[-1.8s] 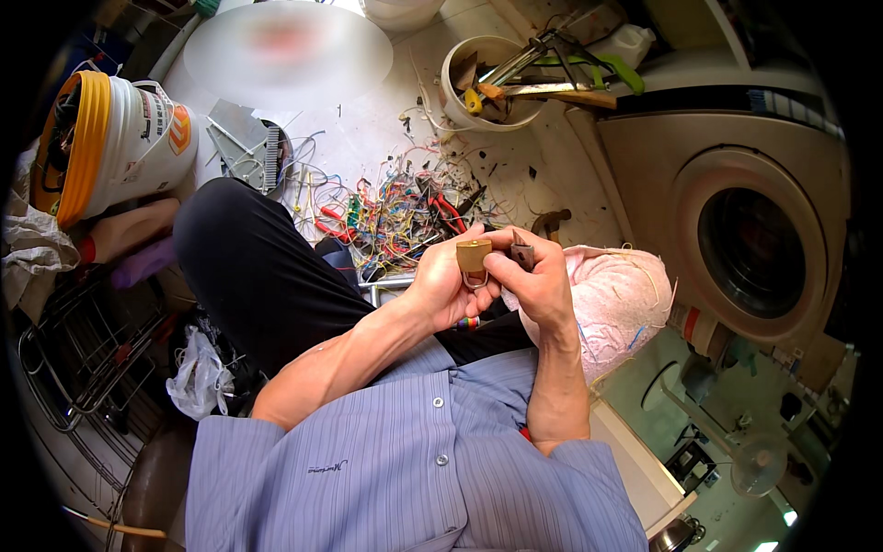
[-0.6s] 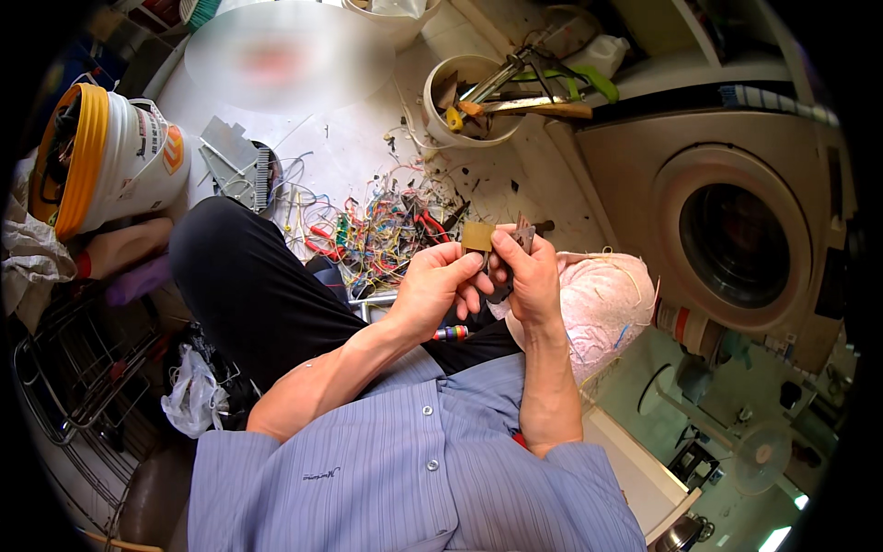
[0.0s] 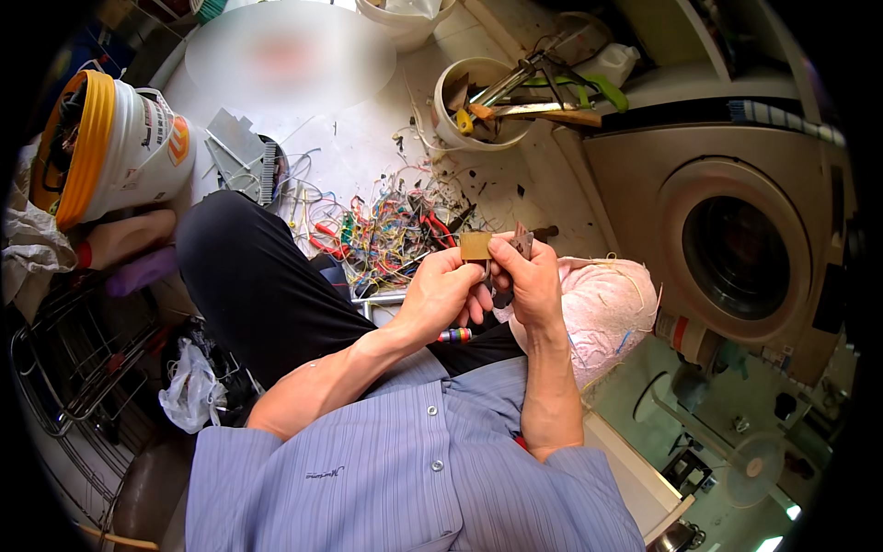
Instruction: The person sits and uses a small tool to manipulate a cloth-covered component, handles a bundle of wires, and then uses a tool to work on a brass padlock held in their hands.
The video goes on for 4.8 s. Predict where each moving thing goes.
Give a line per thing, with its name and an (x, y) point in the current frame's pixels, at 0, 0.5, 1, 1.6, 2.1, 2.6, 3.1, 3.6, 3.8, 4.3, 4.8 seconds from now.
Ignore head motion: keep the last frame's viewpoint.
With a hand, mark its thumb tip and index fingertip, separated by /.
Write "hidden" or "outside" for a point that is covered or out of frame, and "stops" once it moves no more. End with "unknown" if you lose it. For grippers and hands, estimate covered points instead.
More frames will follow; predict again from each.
brass padlock: (475, 247) (475, 245) (477, 246) (483, 252) (485, 256) (474, 258) (469, 258) (467, 258) (466, 257) (478, 263) (484, 265)
grey metal utility knife: (517, 254) (517, 252) (519, 252) (524, 253) (530, 261) (522, 262) (516, 263) (513, 264) (511, 263) (526, 264) (529, 268)
left hand: (482, 269)/(495, 276) (482, 266)/(495, 277) (483, 267)/(495, 275) (475, 259)/(494, 275) (492, 267)/(501, 260) (487, 266)/(498, 249) (479, 267)/(490, 253) (480, 270)/(493, 256) (478, 270)/(487, 256) (479, 289)/(500, 266) (474, 276)/(496, 270)
right hand: (496, 240)/(484, 243) (496, 240)/(484, 241) (499, 240)/(486, 239) (502, 240)/(489, 238) (501, 258)/(492, 246) (491, 259)/(483, 246) (486, 261)/(478, 248) (486, 262)/(478, 251) (486, 262)/(475, 251) (497, 263)/(485, 242) (496, 264)/(489, 246)

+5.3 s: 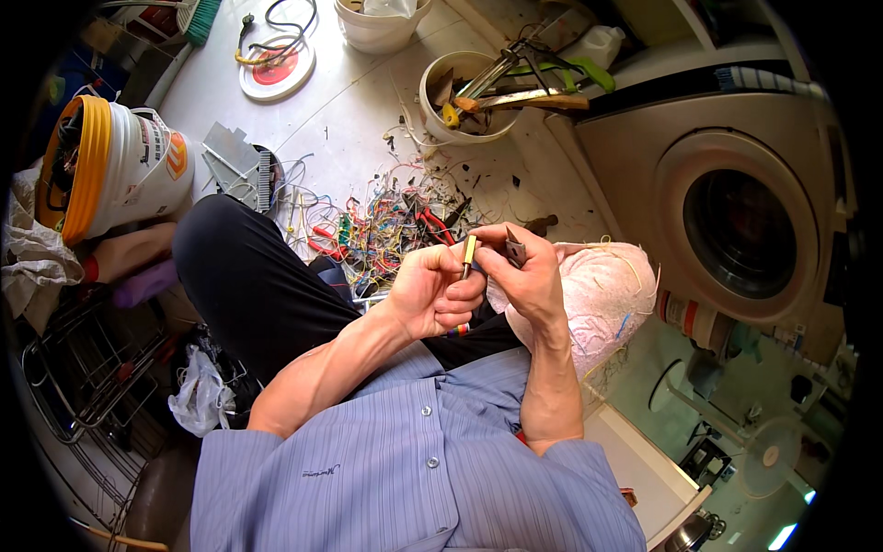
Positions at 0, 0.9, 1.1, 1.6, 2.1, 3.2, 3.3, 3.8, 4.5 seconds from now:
brass padlock: (469, 251) (472, 234) (473, 235) (471, 233) (449, 240) (442, 233) (442, 234) (437, 240) (437, 273)
grey metal utility knife: (515, 254) (505, 236) (504, 237) (500, 236) (480, 240) (456, 260) (456, 260) (455, 265) (483, 252)
left hand: (456, 262)/(480, 254) (459, 253)/(466, 222) (457, 258)/(462, 224) (466, 254)/(466, 226) (440, 226)/(457, 229) (429, 214)/(442, 232) (428, 214)/(442, 232) (424, 215)/(444, 236) (433, 242)/(431, 268)
right hand: (480, 249)/(475, 237) (476, 239)/(469, 221) (475, 242)/(468, 221) (477, 236)/(465, 223) (494, 235)/(466, 221) (447, 266)/(457, 221) (447, 266)/(456, 221) (445, 268)/(454, 229) (473, 251)/(487, 226)

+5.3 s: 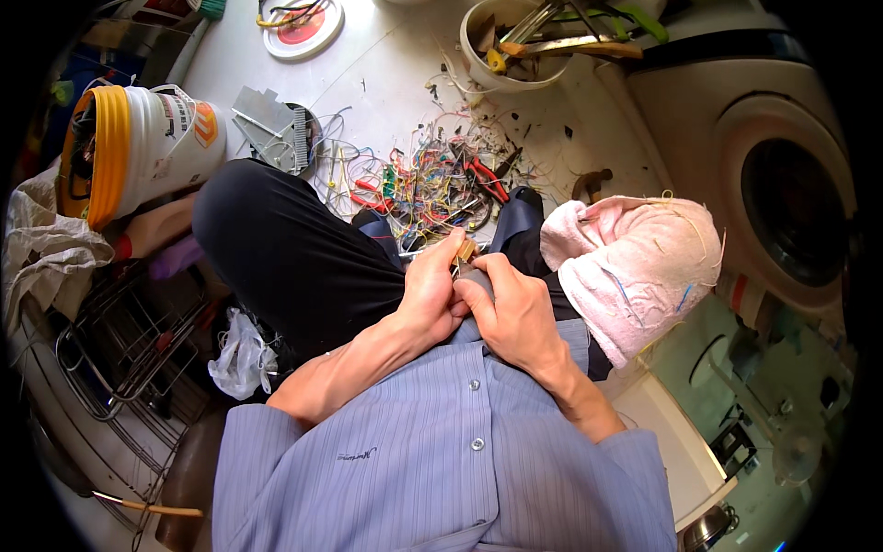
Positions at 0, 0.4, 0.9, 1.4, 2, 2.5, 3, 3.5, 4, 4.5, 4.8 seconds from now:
brass padlock: (464, 254) (462, 265) (449, 280) (433, 277) (437, 282) (433, 280) (436, 280) (436, 288) (434, 279) stops
grey metal utility knife: (475, 277) (472, 288) (463, 301) (465, 290) (455, 303) (459, 301) (458, 299) (483, 266) (451, 303) stops
left hand: (453, 230)/(471, 248) (455, 243)/(466, 259) (444, 259)/(450, 277) (432, 257)/(443, 280) (431, 257)/(440, 280) (429, 256)/(442, 280) (430, 256)/(442, 280) (434, 261)/(441, 286) (428, 255)/(442, 278) stops
right hand: (462, 287)/(479, 267) (458, 295)/(474, 277) (452, 309)/(466, 291) (458, 298)/(469, 278) (445, 313)/(465, 299) (450, 311)/(463, 292) (448, 311)/(466, 294) (475, 270)/(488, 258) (442, 314)/(454, 293) stops

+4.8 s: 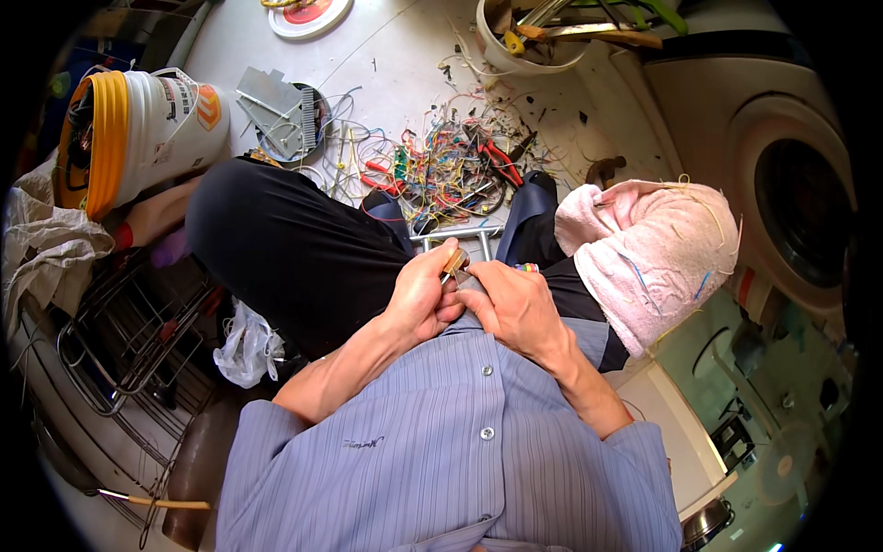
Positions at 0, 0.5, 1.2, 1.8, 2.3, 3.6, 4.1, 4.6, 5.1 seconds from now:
grey metal utility knife: (472, 284) (484, 264) (473, 254) (483, 263) (479, 268) (485, 269) stops
right hand: (466, 294)/(475, 276) (490, 262)/(483, 256) (479, 252)/(482, 265) (458, 280)/(483, 270) (455, 285)/(482, 273) (459, 283)/(493, 272) stops

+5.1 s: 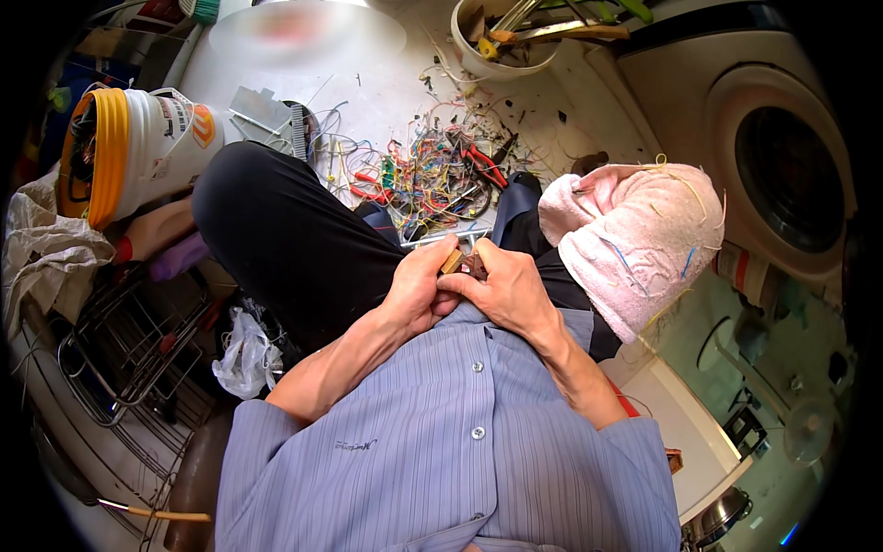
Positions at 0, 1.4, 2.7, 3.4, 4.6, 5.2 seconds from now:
grey metal utility knife: (473, 266) (478, 279) (469, 297) stops
right hand: (444, 283)/(477, 269) (473, 293)/(471, 263) (461, 303)/(466, 285) (460, 302)/(463, 282) stops

